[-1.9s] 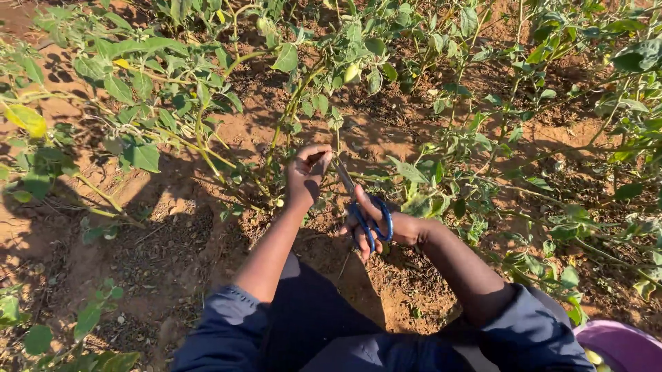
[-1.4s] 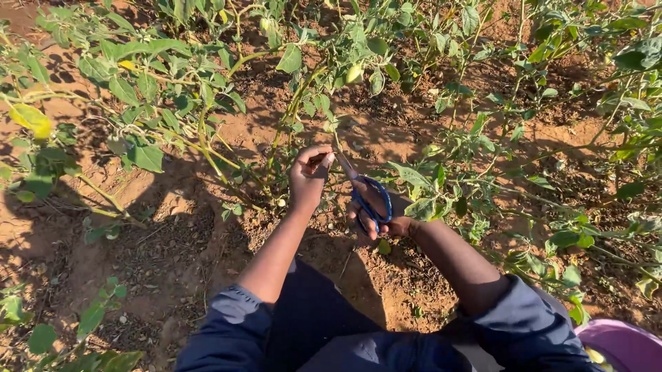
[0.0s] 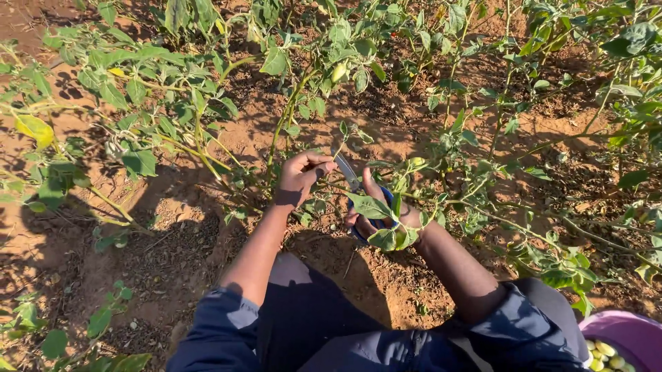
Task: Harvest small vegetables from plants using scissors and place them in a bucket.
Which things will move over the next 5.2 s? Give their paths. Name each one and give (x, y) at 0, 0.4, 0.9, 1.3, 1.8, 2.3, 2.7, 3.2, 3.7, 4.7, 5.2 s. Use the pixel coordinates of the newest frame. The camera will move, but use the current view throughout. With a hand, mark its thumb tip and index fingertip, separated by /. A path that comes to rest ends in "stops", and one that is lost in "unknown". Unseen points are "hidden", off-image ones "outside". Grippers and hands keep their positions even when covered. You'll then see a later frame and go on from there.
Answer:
blue-handled scissors: (361, 194) (367, 209) (369, 197) (366, 217) (366, 212) (366, 206) (388, 194) (480, 158) (412, 149) (433, 207) (400, 164)
long leafy plant branch: (403, 194) (400, 170) (387, 160) (262, 51) (281, 49) (330, 68) (398, 111) (404, 139) (400, 162) (411, 181) (392, 157)
left hand: (329, 167)/(328, 161) (318, 148)/(323, 143) (302, 167)/(298, 159) (249, 122)/(244, 122) (261, 124)/(261, 129) (275, 139)/(268, 145) (300, 156)/(300, 154) (305, 170)/(301, 164) (309, 168)/(306, 165) (354, 182)/(348, 156) (346, 187)/(346, 165)
right hand: (371, 169)/(354, 210) (364, 207)/(352, 237) (364, 199)/(357, 231) (360, 219)/(354, 252) (356, 220)/(349, 239) (361, 215)/(347, 233) (378, 203)/(371, 222) (432, 157)/(434, 148) (413, 160)/(412, 133) (407, 200)/(409, 192) (378, 178)/(386, 175)

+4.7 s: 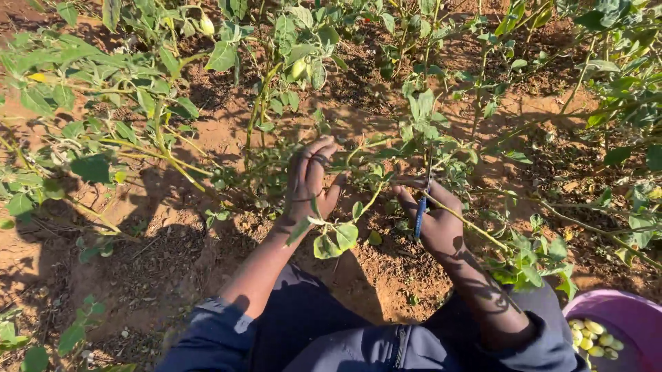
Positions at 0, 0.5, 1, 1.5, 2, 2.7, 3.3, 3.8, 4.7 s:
blue-handled scissors: (424, 196) (390, 153) (415, 144) (390, 196) (389, 235) (381, 225) (392, 228) (429, 209) (423, 218)
long leafy plant branch: (393, 178) (371, 149) (400, 150) stops
left hand: (343, 174)/(334, 148) (335, 179)/(334, 157) (332, 168)/(336, 158) (345, 186)/(341, 177) (351, 191)/(340, 173) (358, 190)/(346, 176) (353, 191)/(344, 174) (379, 145)/(382, 140) (387, 176)/(380, 167)
right hand: (398, 190)/(400, 182) (367, 168)/(376, 165) (391, 166)/(392, 160) (380, 210)/(386, 212) (384, 251)/(396, 272) (374, 233)/(386, 265) (395, 237)/(391, 255) (434, 215)/(412, 238) (458, 210)/(385, 240)

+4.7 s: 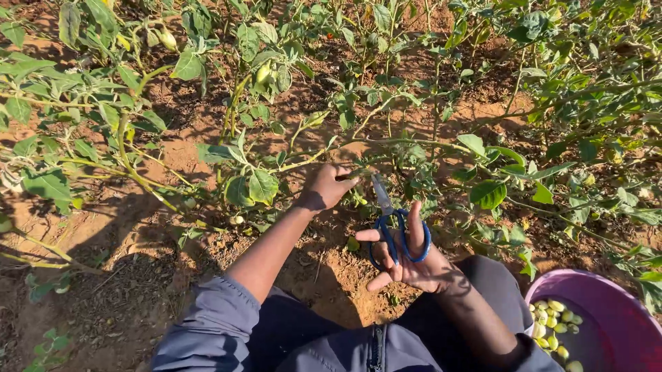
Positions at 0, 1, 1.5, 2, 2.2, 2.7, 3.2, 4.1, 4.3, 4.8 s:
blue-handled scissors: (391, 215) (388, 214) (385, 211) (381, 207) (381, 210) (406, 206) (382, 210) (338, 212) (339, 209) (293, 213)
small pale green eggplant: (357, 173) (360, 180) (364, 184) (363, 185) (363, 186) (352, 191) hidden hidden hidden hidden
left hand: (356, 180)/(348, 172) (348, 188)/(348, 176) (354, 191)/(353, 182) (354, 194)/(356, 183) (352, 192)/(358, 180) (355, 191)/(359, 181) (349, 187)/(351, 167) (80, 165)/(1, 142) (70, 156)/(21, 131) (188, 181)/(177, 176)
right hand: (422, 204)/(358, 241) (427, 202)/(356, 238) (419, 198)/(353, 234) (403, 199)/(355, 223) (403, 202)/(356, 229) (426, 202)/(379, 228) (401, 200)/(349, 239) (350, 199)/(323, 250) (354, 194)/(328, 250) (295, 216)/(293, 243)

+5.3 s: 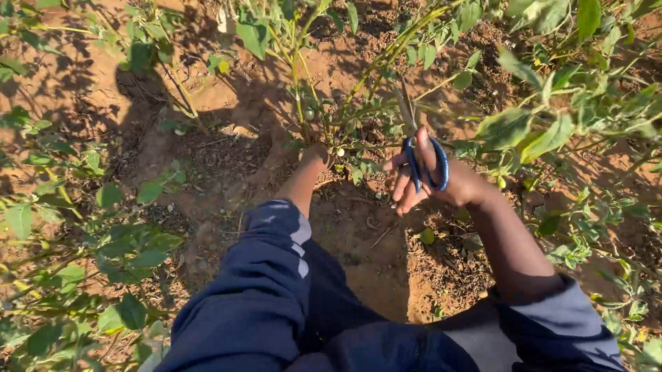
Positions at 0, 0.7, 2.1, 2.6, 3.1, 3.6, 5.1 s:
blue-handled scissors: (415, 139) (377, 184) (379, 181) (372, 170) (371, 167) (364, 170) (329, 146)
small round white eggplant: (340, 152) (329, 152) hidden hidden (342, 158) hidden (265, 92)
left hand: (333, 154)/(326, 148) (341, 153)/(342, 152) (349, 166)/(354, 158) (363, 169)/(352, 162) (356, 179)/(341, 167) (296, 106)/(301, 112) (289, 113)/(287, 100)
right hand: (429, 133)/(389, 170) (379, 197)/(378, 206) (368, 187)/(399, 198) (376, 176)/(394, 175) (374, 178)/(391, 176) (356, 175)/(363, 194) (323, 162)/(346, 164)

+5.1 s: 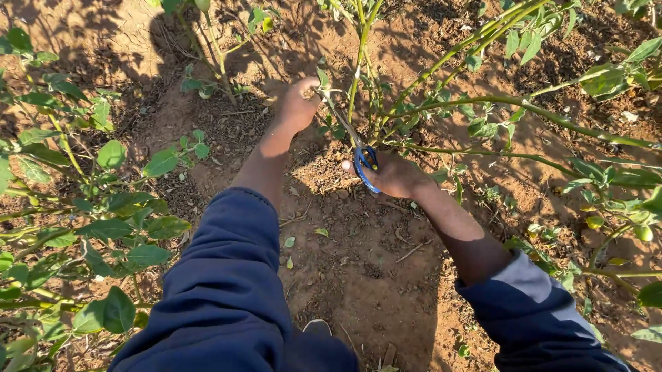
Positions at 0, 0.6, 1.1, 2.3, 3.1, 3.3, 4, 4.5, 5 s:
blue-handled scissors: (358, 148) (351, 137) (350, 135) (356, 138) (365, 129) (359, 124) stops
small round white eggplant: (313, 93) (324, 110) (325, 115) (334, 110) (324, 120) (322, 122) (329, 129) (317, 113) (316, 107)
left hand: (321, 100)/(321, 85) (329, 120)/(317, 98) (333, 125)/(315, 101) (340, 123)/(333, 99) (324, 109)/(324, 109) (322, 102)/(323, 117) (326, 111)/(330, 119) (328, 119)/(323, 105) (327, 116)/(315, 97)
right hand: (348, 165)/(370, 170) (344, 154)/(373, 155) (347, 154)/(375, 149) (348, 165)/(369, 168) (368, 165)/(396, 153) (361, 160)/(392, 143) (360, 165)/(400, 149) (364, 161)/(400, 148) (360, 156)/(391, 140)

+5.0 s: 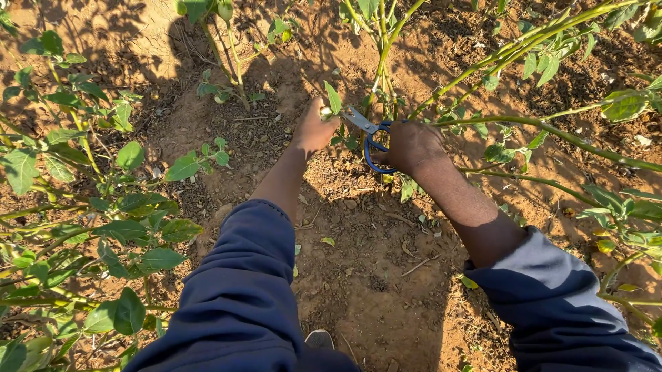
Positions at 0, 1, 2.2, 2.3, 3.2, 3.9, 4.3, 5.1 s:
blue-handled scissors: (371, 129) (364, 130) (433, 184) (439, 185) (463, 225) outside outside outside
small pale green eggplant: hidden hidden hidden hidden hidden (531, 348) outside hidden
small round white eggplant: (326, 112) (328, 111) (331, 81) (335, 74) (354, 135) (554, 363) outside hidden
left hand: (336, 120)/(324, 101) (338, 120)/(326, 100) (337, 48)/(344, 52) (342, 39)/(341, 36) (370, 122)/(365, 133) (565, 358)/outside outside outside
right hand: (370, 161)/(402, 145) (364, 151)/(394, 135) (446, 203)/(400, 203) (454, 205)/(405, 203) (479, 263)/(435, 256) outside outside outside

